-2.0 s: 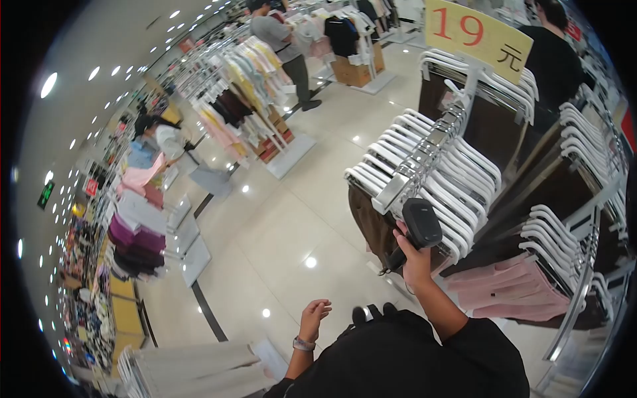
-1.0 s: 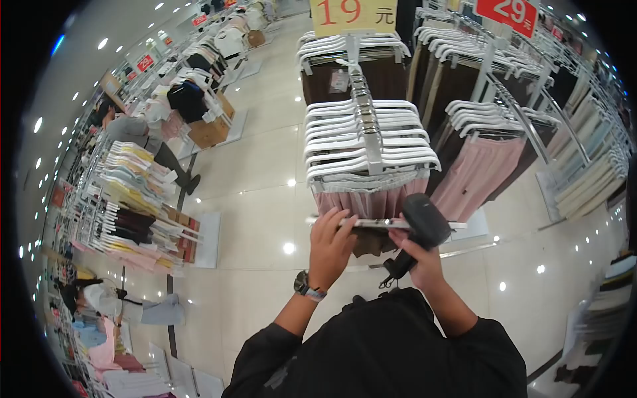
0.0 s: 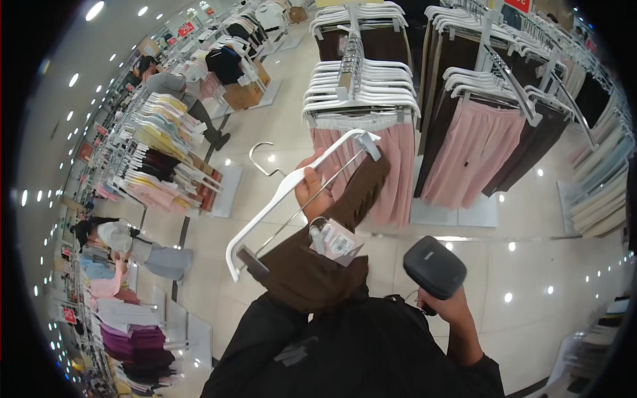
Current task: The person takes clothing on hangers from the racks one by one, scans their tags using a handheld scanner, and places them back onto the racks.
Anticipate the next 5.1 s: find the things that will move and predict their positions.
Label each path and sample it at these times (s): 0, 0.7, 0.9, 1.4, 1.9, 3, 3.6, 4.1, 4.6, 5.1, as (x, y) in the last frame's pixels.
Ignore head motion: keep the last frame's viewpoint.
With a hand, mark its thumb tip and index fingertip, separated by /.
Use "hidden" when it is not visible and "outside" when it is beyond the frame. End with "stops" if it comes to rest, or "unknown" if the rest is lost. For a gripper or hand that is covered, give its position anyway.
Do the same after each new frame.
black handheld barcode scanner: (434, 269) (373, 287) (348, 282) (317, 285) (424, 324) (565, 307) (608, 251) (608, 181) (579, 115) (566, 108)
dark brown pants on white hanger: (320, 254) (318, 259) (308, 255) (292, 245) (355, 235) (535, 284) (568, 242) (572, 192) (547, 136) (534, 130)
left hand: (303, 168)/(315, 158) (304, 185)/(318, 179) (287, 183)/(304, 177) (281, 180)/(297, 177) (376, 200)/(377, 189) (547, 278)/(552, 273) (571, 206)/(572, 202) (573, 155)/(570, 154) (542, 100)/(537, 98) (532, 97)/(526, 94)
right hand: (420, 295)/(421, 288) (376, 316)/(377, 292) (349, 312)/(354, 287) (311, 314)/(321, 293) (396, 335)/(403, 329) (556, 309)/(563, 291) (604, 246)/(605, 243) (604, 180)/(603, 177) (577, 117)/(572, 111) (565, 110)/(560, 106)

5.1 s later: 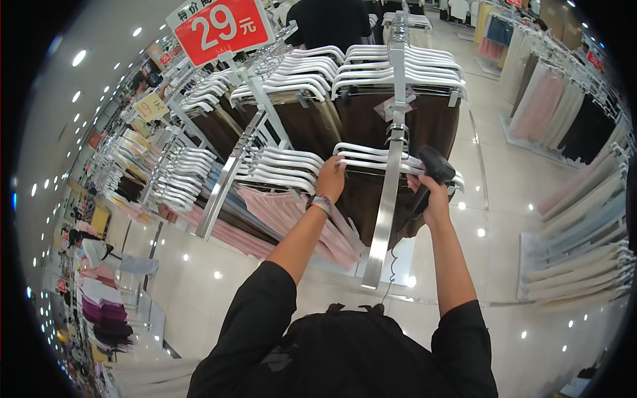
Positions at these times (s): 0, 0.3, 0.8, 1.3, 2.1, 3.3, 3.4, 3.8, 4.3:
black handheld barcode scanner: (434, 170) (435, 187) (397, 275) (220, 259) (176, 201) (149, 234) (147, 241) (147, 269) (176, 321)
dark brown pants on white hanger: (373, 204) (374, 204) (377, 230) stops
pink pants with white waistband on hanger: (227, 234) (227, 234) (227, 234) (227, 234) (206, 226) (207, 231) (206, 243) (202, 246) (187, 282)
left hand: (343, 163)/(340, 158) (344, 174)/(338, 160) (283, 264)/(288, 259) (202, 310)/(206, 306) (178, 269)/(182, 267) (145, 228)/(141, 220) (145, 231)/(142, 223) (142, 224)/(141, 224) (130, 237)/(135, 230)
right hand: (421, 178)/(421, 166) (421, 198)/(422, 187) (381, 281)/(384, 278) (217, 270)/(217, 267) (171, 212)/(172, 205) (146, 238)/(152, 227) (142, 246)/(149, 234) (145, 274)/(146, 260) (171, 324)/(171, 321)

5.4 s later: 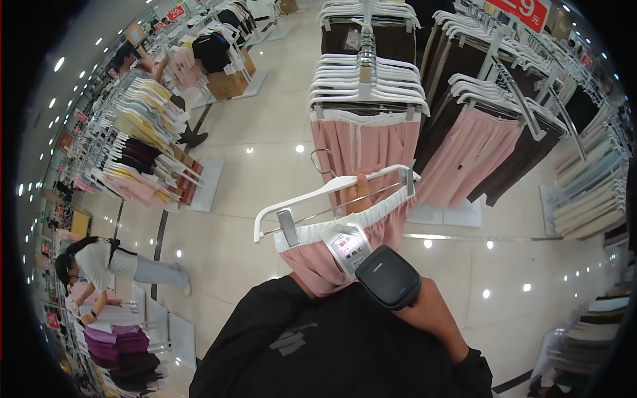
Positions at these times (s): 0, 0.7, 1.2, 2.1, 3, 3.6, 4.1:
black handheld barcode scanner: (388, 278) (415, 285) (525, 309) (577, 267) (591, 177) (567, 128) (571, 136)
pink pants with white waistband on hanger: (338, 249) (355, 232) (425, 259) (535, 260) (548, 197) (528, 155) (525, 153)
left hand: (360, 177)/(376, 176) (382, 183)/(385, 178) (465, 214)/(473, 208) (546, 252)/(550, 246) (560, 155)/(557, 153) (537, 122)/(534, 118) (532, 119)/(527, 113)
right hand: (389, 304)/(393, 272) (395, 307)/(402, 296) (510, 308)/(511, 303) (572, 267)/(572, 256) (589, 176)/(585, 171) (567, 132)/(562, 125) (571, 139)/(565, 133)

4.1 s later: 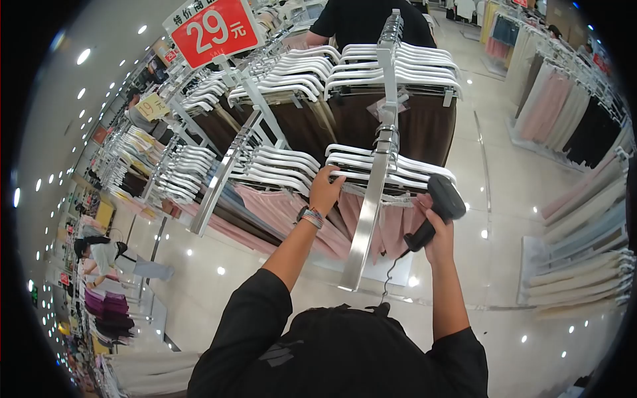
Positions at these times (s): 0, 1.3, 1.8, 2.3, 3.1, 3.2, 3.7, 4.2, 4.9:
black handheld barcode scanner: (444, 202) (187, 228) (177, 190) (166, 189) (140, 251) (142, 257) (143, 318) (148, 331) (147, 319)
pink pants with white waistband on hanger: (380, 221) (381, 234) stops
pink pants with white waistband on hanger: (227, 227) (227, 227) (215, 220) (213, 215) (212, 253) (210, 256) (189, 269) (196, 289) (217, 298)
left hand: (342, 177)/(337, 169) (195, 310)/(200, 310) (173, 269)/(177, 270) (171, 240)/(174, 241) (149, 236)/(147, 231) (149, 233)/(147, 230) (125, 236)/(131, 229) (130, 276)/(138, 277) (152, 280)/(161, 285)
right hand: (429, 212)/(429, 195) (185, 240)/(187, 238) (171, 198)/(175, 191) (161, 195)/(167, 187) (135, 254)/(143, 245) (137, 261)/(144, 253) (142, 317)/(143, 312) (143, 337)/(150, 332) (142, 326)/(150, 323)

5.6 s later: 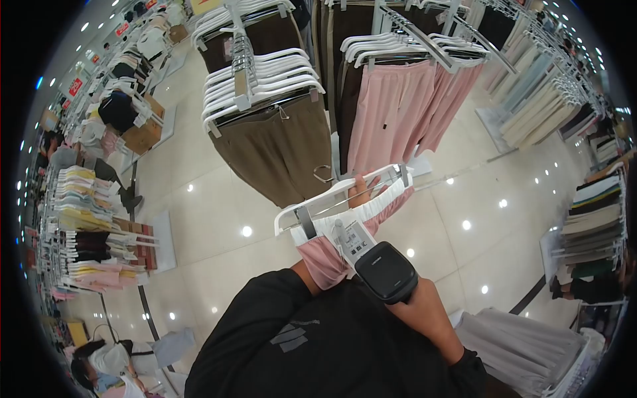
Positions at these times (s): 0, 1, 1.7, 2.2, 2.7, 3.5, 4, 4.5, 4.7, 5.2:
black handheld barcode scanner: (386, 273) (527, 214) (543, 143) (535, 94) (496, 55) (496, 68) (479, 117) (408, 132) (371, 108) (284, 93)
pink pants with white waistband on hanger: (340, 237) (436, 204) (489, 162) (489, 132) (457, 99) (448, 96) stops
olive brown pants on white hanger: (279, 151) (279, 151) (279, 151) (279, 151) (279, 151) (279, 151) (279, 151) (279, 151) (279, 151) (263, 163)
left hand: (357, 173)/(373, 174) (469, 151)/(469, 147) (505, 133)/(506, 128) (493, 84)/(491, 85) (464, 58)/(460, 57) (457, 60)/(451, 53) (450, 131)/(446, 133) (400, 223)/(397, 225) (385, 245)/(383, 246) (300, 227)/(301, 227)
right hand: (384, 298)/(394, 271) (517, 222)/(516, 217) (539, 143)/(534, 135) (532, 94)/(528, 91) (496, 58)/(490, 56) (496, 74)/(489, 69) (481, 128)/(478, 125) (419, 150)/(411, 142) (375, 125)/(367, 122) (277, 107)/(269, 100)

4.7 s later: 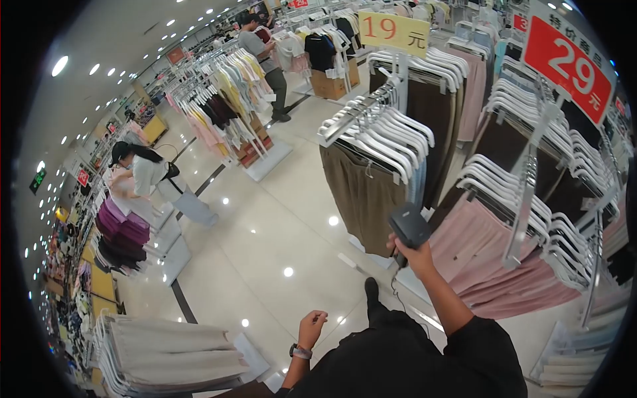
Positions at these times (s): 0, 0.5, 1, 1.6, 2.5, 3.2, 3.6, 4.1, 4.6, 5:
black handheld barcode scanner: (409, 227) (379, 157) (386, 146) (337, 209) (289, 354) (251, 323) (235, 285) (228, 259) (247, 306) (296, 382)
olive brown pants on white hanger: (362, 197) (350, 192) (355, 187) (355, 213) (293, 264) (303, 263) (305, 253) (295, 242) (306, 251) (334, 297)
left hand: (324, 315)/(326, 315) (303, 244)/(306, 246) (303, 203)/(306, 205) (289, 185)/(294, 179) (262, 189)/(274, 181) (283, 220)/(299, 220) (271, 199)/(288, 198) (268, 185)/(282, 186) (288, 210)/(301, 208) (346, 264)/(351, 262)
right hand: (395, 241)/(394, 233) (363, 162)/(367, 152) (370, 149)/(378, 140) (323, 205)/(342, 197) (272, 341)/(274, 332) (236, 334)/(245, 330) (220, 298)/(230, 292) (211, 269)/(221, 268) (232, 300)/(240, 299) (279, 367)/(293, 363)

